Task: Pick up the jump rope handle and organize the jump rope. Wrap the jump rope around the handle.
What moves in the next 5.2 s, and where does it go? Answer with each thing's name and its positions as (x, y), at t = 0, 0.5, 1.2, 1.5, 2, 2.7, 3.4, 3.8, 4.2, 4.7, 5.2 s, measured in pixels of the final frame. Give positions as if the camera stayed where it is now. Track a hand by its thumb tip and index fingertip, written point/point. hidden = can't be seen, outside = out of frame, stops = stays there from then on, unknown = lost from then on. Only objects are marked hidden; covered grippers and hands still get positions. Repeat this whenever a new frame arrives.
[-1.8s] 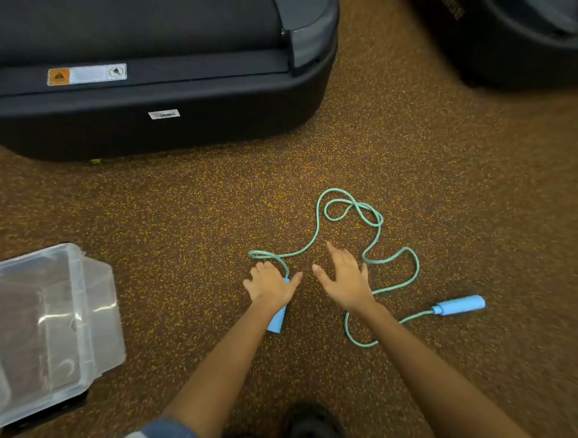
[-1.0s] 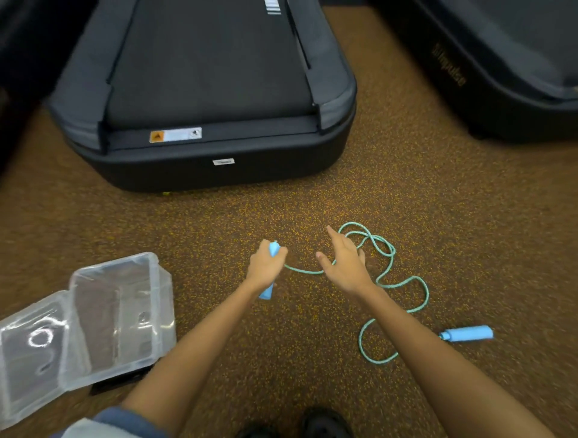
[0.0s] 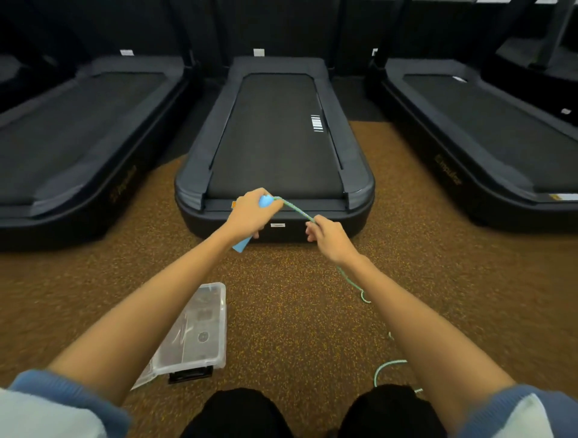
green jump rope with blue handles: (298, 212) (293, 209) (276, 250) (269, 274) (289, 251) (297, 222) (276, 257) (270, 254) (266, 245) (270, 253) (266, 226)
left hand: (283, 200)/(273, 207) (210, 196)/(209, 209) (211, 175)/(228, 179) (239, 194)/(254, 203) (297, 224)/(304, 246) (250, 188)/(246, 203) (216, 179)/(226, 187) (245, 190)/(255, 196) (273, 200)/(283, 205) (285, 200)/(293, 225) (248, 184)/(241, 201)
right hand: (308, 223)/(309, 235) (332, 219)/(338, 228) (300, 266)/(299, 264) (284, 277)/(283, 275) (290, 237)/(300, 230) (349, 257)/(350, 266) (335, 280)/(328, 283) (288, 245)/(286, 246) (269, 227)/(270, 226) (279, 213)/(294, 204) (317, 221)/(324, 239)

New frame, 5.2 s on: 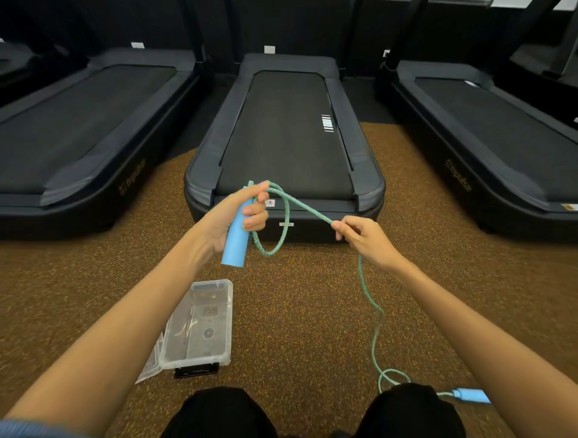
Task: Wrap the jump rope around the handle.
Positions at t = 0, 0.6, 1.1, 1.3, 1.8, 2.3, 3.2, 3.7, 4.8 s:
green jump rope with blue handles: (284, 226) (246, 208) (251, 244) (258, 249) (288, 257) (291, 255) (283, 218) (247, 181) (286, 238)
left hand: (269, 183)/(262, 200) (219, 160)/(214, 175) (247, 182)/(252, 192) (269, 194)/(279, 203) (309, 216)/(316, 231) (310, 215)/(312, 235) (290, 174)/(292, 187) (224, 130)/(229, 142) (298, 195)/(306, 209)
right hand: (334, 222)/(340, 241) (354, 252)/(358, 266) (309, 262)/(312, 264) (295, 261)/(298, 261) (296, 227)/(310, 221) (308, 218)/(323, 218) (315, 211)/(311, 224) (330, 253)/(333, 270) (293, 194)/(302, 212)

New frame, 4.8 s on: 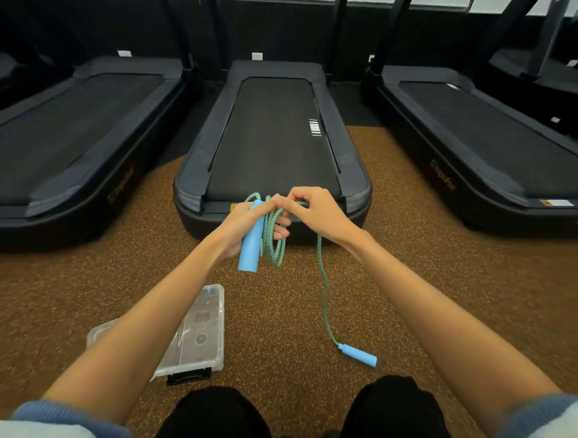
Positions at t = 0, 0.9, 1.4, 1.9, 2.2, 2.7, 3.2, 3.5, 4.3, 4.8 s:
green jump rope with blue handles: (271, 240) (272, 242) (269, 240) (239, 195) (231, 199) (241, 222) (261, 235) (263, 241) (262, 251) (268, 234)
left hand: (281, 199)/(290, 212) (287, 208)/(281, 222) (276, 199)/(266, 217) (217, 149)/(212, 167) (209, 150)/(213, 166) (247, 177)/(257, 185) (277, 202)/(286, 208) (283, 208)/(290, 218) (291, 226)/(282, 237) (287, 203)/(282, 215)
right hand: (276, 198)/(286, 215) (295, 189)/(314, 219) (303, 201)/(318, 232) (316, 227)/(327, 255) (305, 250)/(312, 265) (270, 250)/(275, 257) (268, 229)/(269, 232) (278, 221)/(290, 215) (291, 222)/(307, 233) (297, 190)/(316, 218)

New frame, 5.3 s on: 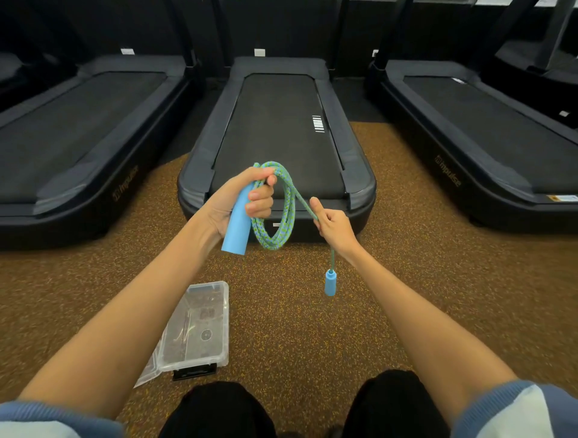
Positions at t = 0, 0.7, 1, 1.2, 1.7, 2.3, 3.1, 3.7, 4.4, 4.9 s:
green jump rope with blue handles: (269, 213) (237, 184) (240, 204) (242, 213) (245, 210) (267, 238) (280, 258) (283, 250) (295, 233) (294, 209)
left hand: (279, 170)/(274, 184) (219, 134)/(220, 144) (230, 157)/(233, 166) (242, 168)/(251, 174) (245, 165)/(257, 164) (284, 210)/(288, 215) (296, 244)/(292, 243) (298, 232)/(298, 229) (286, 225)/(288, 221) (286, 184)/(282, 196)
right hand: (310, 199)/(324, 228) (311, 237)/(321, 265) (295, 241)/(294, 245) (286, 242)/(285, 247) (269, 251)/(267, 252) (276, 229)/(281, 228) (289, 245)/(289, 206) (281, 236)/(273, 241) (305, 207)/(310, 204) (303, 183)/(311, 186)

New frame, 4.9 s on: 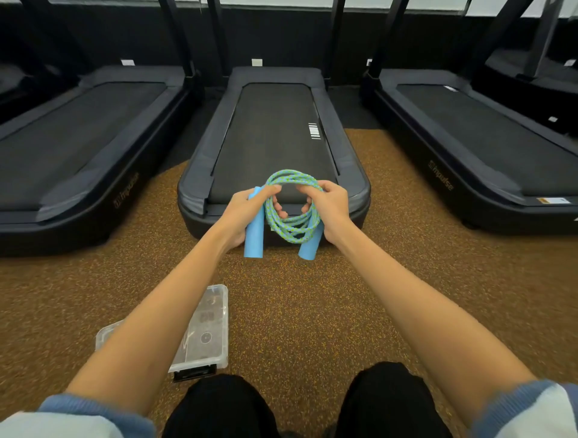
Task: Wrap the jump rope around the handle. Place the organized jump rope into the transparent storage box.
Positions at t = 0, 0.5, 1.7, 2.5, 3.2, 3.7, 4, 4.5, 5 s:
green jump rope with blue handles: (289, 212) (270, 192) (195, 261) (199, 319) (205, 336) stops
left hand: (281, 189)/(278, 200) (255, 170)/(256, 176) (184, 254)/(181, 252) (188, 311)/(185, 305) (191, 330)/(187, 315) (197, 326)/(189, 311) (186, 302)/(185, 291) (110, 341)/(97, 339) (109, 382)/(94, 404)
right hand: (297, 188)/(304, 190) (278, 173)/(284, 176) (204, 244)/(205, 244) (209, 300)/(209, 301) (212, 319)/(216, 317) (206, 316)/(211, 305) (188, 289)/(184, 283) (143, 284)/(151, 268) (119, 307)/(130, 298)

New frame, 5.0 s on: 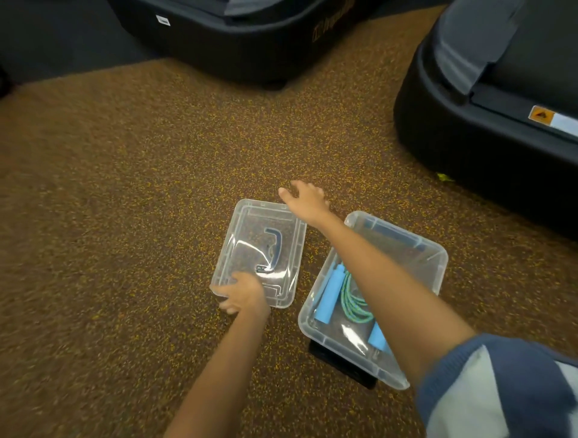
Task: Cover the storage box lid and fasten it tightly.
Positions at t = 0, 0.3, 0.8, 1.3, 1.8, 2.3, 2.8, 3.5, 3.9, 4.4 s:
clear plastic lid with black handle: (261, 252) (261, 253) (254, 237) (319, 186) (372, 253) (373, 290) (369, 291) (367, 294) (362, 294) (369, 294)
left hand: (234, 276)/(213, 287) (230, 276)/(208, 281) (216, 260)/(203, 273) (273, 206)/(254, 199) (344, 302)/(421, 293) (367, 364)/(437, 355) (389, 318)/(411, 289) (388, 228)/(378, 211) (397, 207)/(360, 207) (410, 229)/(397, 217)
right hand: (279, 188)/(292, 182) (274, 210)/(290, 196) (293, 199)/(309, 188) (405, 160)/(364, 180) (448, 181)/(425, 195) (436, 230)/(432, 229) (429, 239)/(423, 239) (427, 239)/(431, 240) (440, 234)/(425, 236) (411, 260)/(426, 234)

